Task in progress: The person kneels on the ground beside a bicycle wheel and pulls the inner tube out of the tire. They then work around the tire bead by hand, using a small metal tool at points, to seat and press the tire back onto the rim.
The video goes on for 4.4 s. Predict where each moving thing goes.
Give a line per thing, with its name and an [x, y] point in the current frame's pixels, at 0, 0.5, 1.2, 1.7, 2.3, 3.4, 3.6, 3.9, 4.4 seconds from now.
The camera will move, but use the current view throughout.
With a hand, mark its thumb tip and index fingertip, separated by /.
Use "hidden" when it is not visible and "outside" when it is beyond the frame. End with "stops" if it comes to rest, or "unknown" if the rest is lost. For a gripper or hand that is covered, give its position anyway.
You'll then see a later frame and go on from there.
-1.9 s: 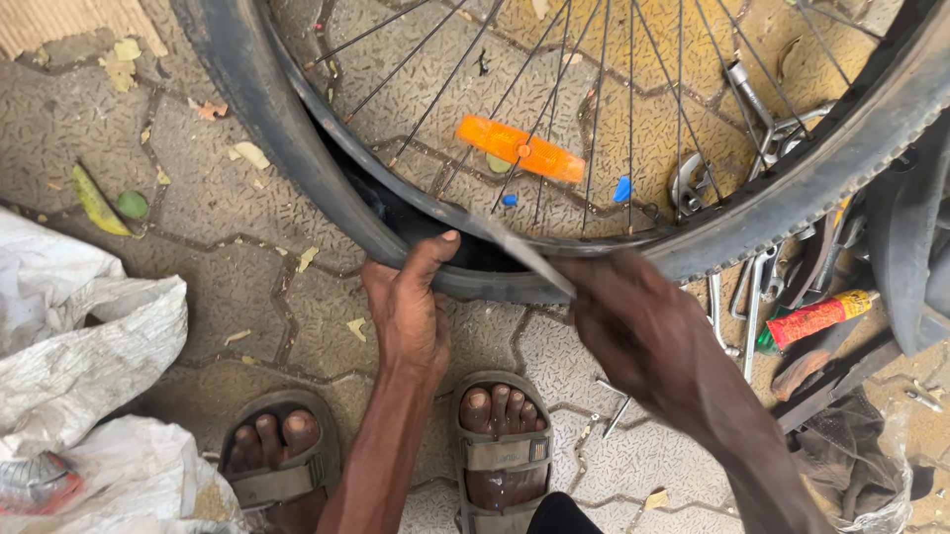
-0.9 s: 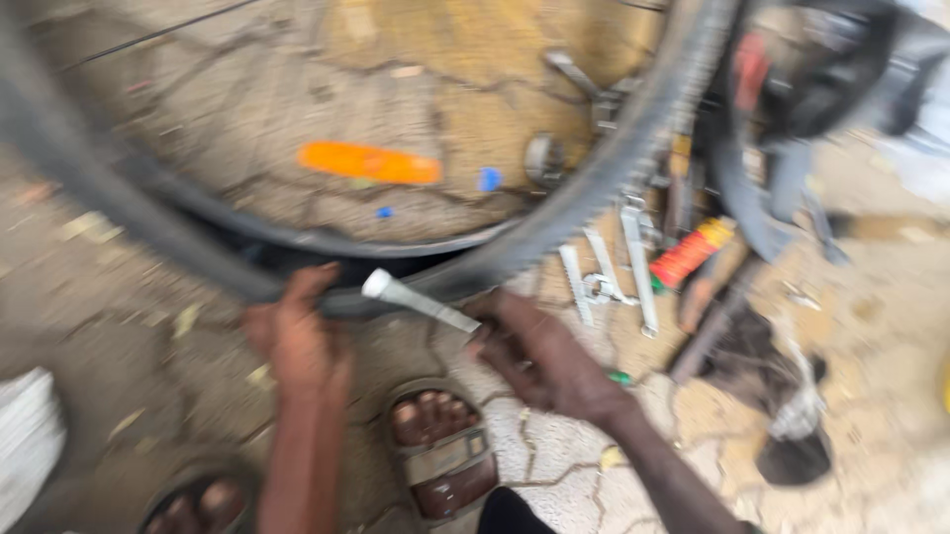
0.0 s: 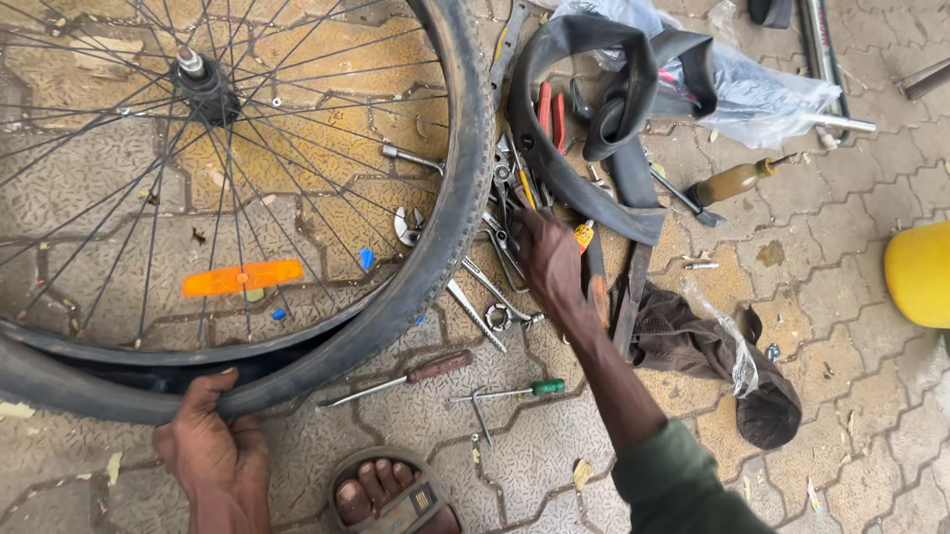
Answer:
bicycle wheel with tire and orange reflector: [223, 171] [223, 174] [227, 177] [228, 186] [228, 180] [284, 198] [288, 204] [297, 221] [294, 205]
small metal socket tool: [702, 266] [702, 266] [702, 266] [702, 266] [699, 266] hidden hidden [341, 401] [283, 362]
left hand: [224, 374]/[196, 366] [222, 371]/[186, 368] [218, 378]/[182, 374] [215, 380]/[176, 367] [222, 381]/[198, 385] [264, 371]/[245, 359] [262, 369]/[245, 366] [265, 368]/[256, 382] [263, 364]/[253, 365]
right hand: [529, 224]/[515, 222] [495, 244]/[487, 228] [591, 174]/[609, 174] [606, 170]/[622, 167] [694, 264]/[700, 254] [388, 378]/[377, 371] [392, 398]/[373, 380] [388, 421]/[370, 395] [322, 356]/[310, 343]

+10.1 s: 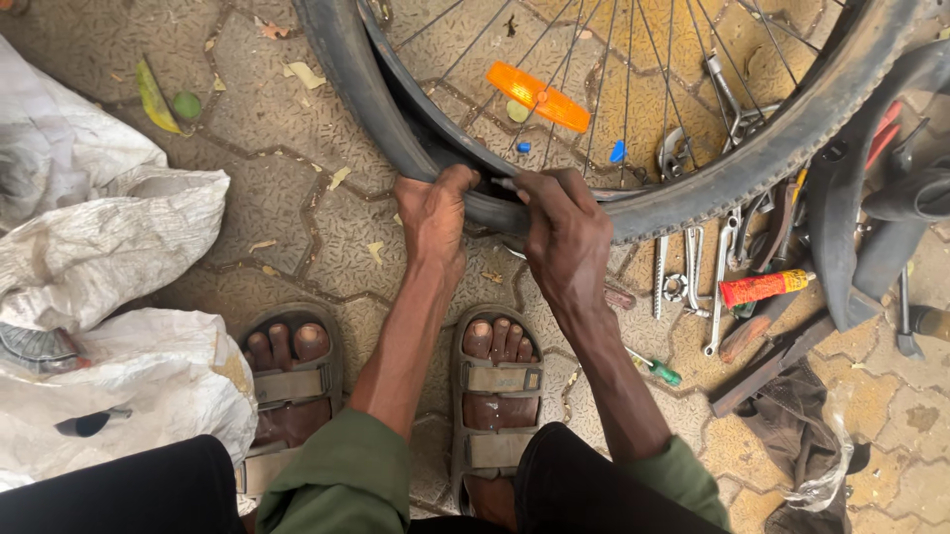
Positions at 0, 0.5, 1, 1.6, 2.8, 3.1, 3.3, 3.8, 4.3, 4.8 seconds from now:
bicycle wheel with tire and orange reflector: [601, 77] [600, 81] [600, 80] [538, 67] [554, 24] [556, 10] [579, 18] [585, 39] [546, 42] [527, 38]
small metal socket tool: [505, 182] [498, 185] [497, 188] [542, 285] stops
silver groove-joint pliers: [672, 156] [672, 156] [672, 156] [666, 256] outside outside [935, 206] [547, 134] [518, 122] [508, 119]
left hand: [470, 175]/[466, 158] [470, 175]/[463, 157] [469, 174]/[465, 155] [467, 175]/[454, 148] [466, 142]/[451, 148] [449, 137]/[434, 156] [447, 135]/[440, 142] [459, 155]/[440, 160] [454, 160]/[442, 158] [451, 169]/[433, 176]
right hand: [537, 198]/[516, 180] [525, 197]/[513, 182] [527, 198]/[514, 185] [648, 275]/[659, 268] [881, 390]/[905, 364] outside [824, 230]/[818, 209] [523, 171]/[574, 139] [505, 158]/[551, 117] [495, 153]/[540, 114]

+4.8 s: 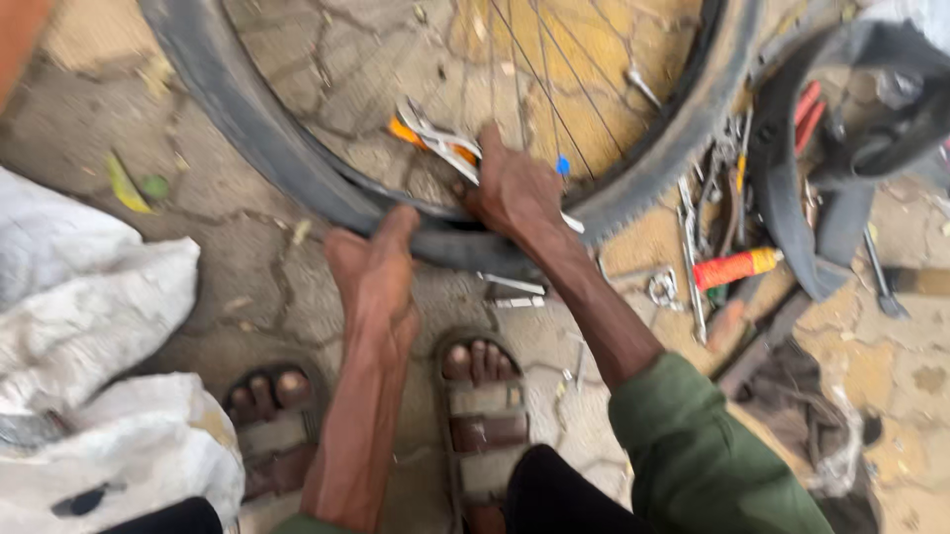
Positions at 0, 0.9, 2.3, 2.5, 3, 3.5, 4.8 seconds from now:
bicycle wheel with tire and orange reflector: [460, 82] [506, 105] [497, 106] [500, 104] [505, 102] [510, 110] [508, 100]
silver groove-joint pliers: [460, 156] [528, 236] [510, 231] [571, 160] [531, 309] [513, 319] [560, 352]
left hand: [411, 209]/[397, 218] [405, 227]/[398, 250] [406, 228]/[407, 237] [403, 228]/[402, 245] [398, 210]/[396, 224] [386, 192]/[381, 199] [386, 204]/[380, 217]
right hand: [455, 188]/[490, 146] [533, 263]/[526, 271] [508, 250]/[560, 276] [563, 226]/[600, 254] [543, 333]/[577, 352] [533, 343]/[538, 341] [428, 208]/[441, 195]

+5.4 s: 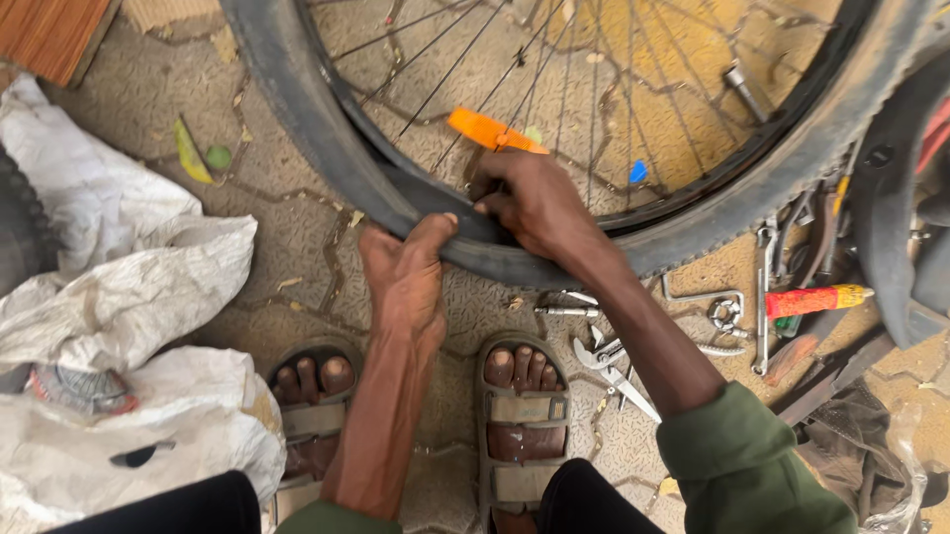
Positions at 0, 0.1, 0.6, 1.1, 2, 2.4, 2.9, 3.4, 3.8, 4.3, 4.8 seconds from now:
bicycle wheel with tire and orange reflector: [579, 96] [576, 90] [563, 117] [561, 118] [560, 117] [563, 119] [563, 116] [563, 117] [563, 118] [564, 115] [572, 104]
left hand: [449, 214]/[433, 204] [449, 222]/[432, 211] [453, 233]/[428, 222] [457, 234]/[446, 218] [458, 232]/[450, 221] [457, 233]/[446, 220] [458, 233]/[452, 225] [458, 231]/[447, 217] [458, 231]/[447, 223] [458, 227]/[445, 216] [466, 206]/[446, 211]
right hand: [483, 208]/[486, 190] [488, 208]/[484, 195] [549, 245]/[487, 221] [543, 240]/[477, 232] [539, 244]/[483, 242] [537, 243]/[475, 240] [535, 244]/[476, 229] [533, 238]/[478, 228] [532, 239]/[482, 228] [508, 235]/[487, 204] [502, 293]/[486, 257]

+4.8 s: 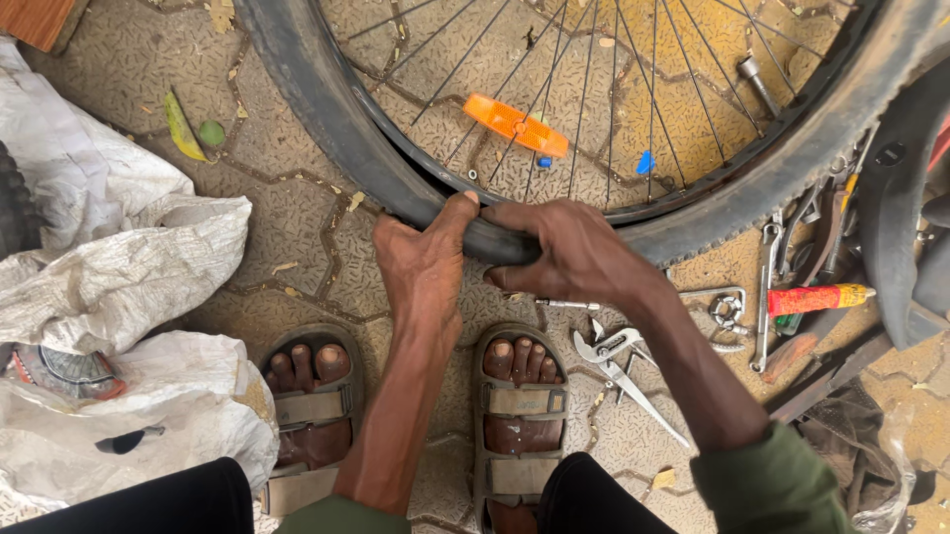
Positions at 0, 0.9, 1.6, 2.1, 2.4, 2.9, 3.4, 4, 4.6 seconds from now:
bicycle wheel with tire and orange reflector: [582, 89] outside outside outside outside outside outside outside outside
left hand: [469, 192]/[448, 196] [423, 102]/[426, 105] [449, 49]/[452, 80] [548, 44]/[515, 93] [567, 130]/[608, 94] [586, 101]/[595, 90] [587, 111]/[612, 78] [575, 148]/[569, 131] [552, 126]/[555, 122]
right hand: [502, 282]/[487, 245] [565, 197]/[528, 174] [507, 194]/[542, 138] [611, 138]/[623, 95] [601, 138]/[628, 99] [622, 128]/[627, 94] [635, 141]/[635, 89] [605, 126]/[612, 94] [586, 124]/[588, 90]

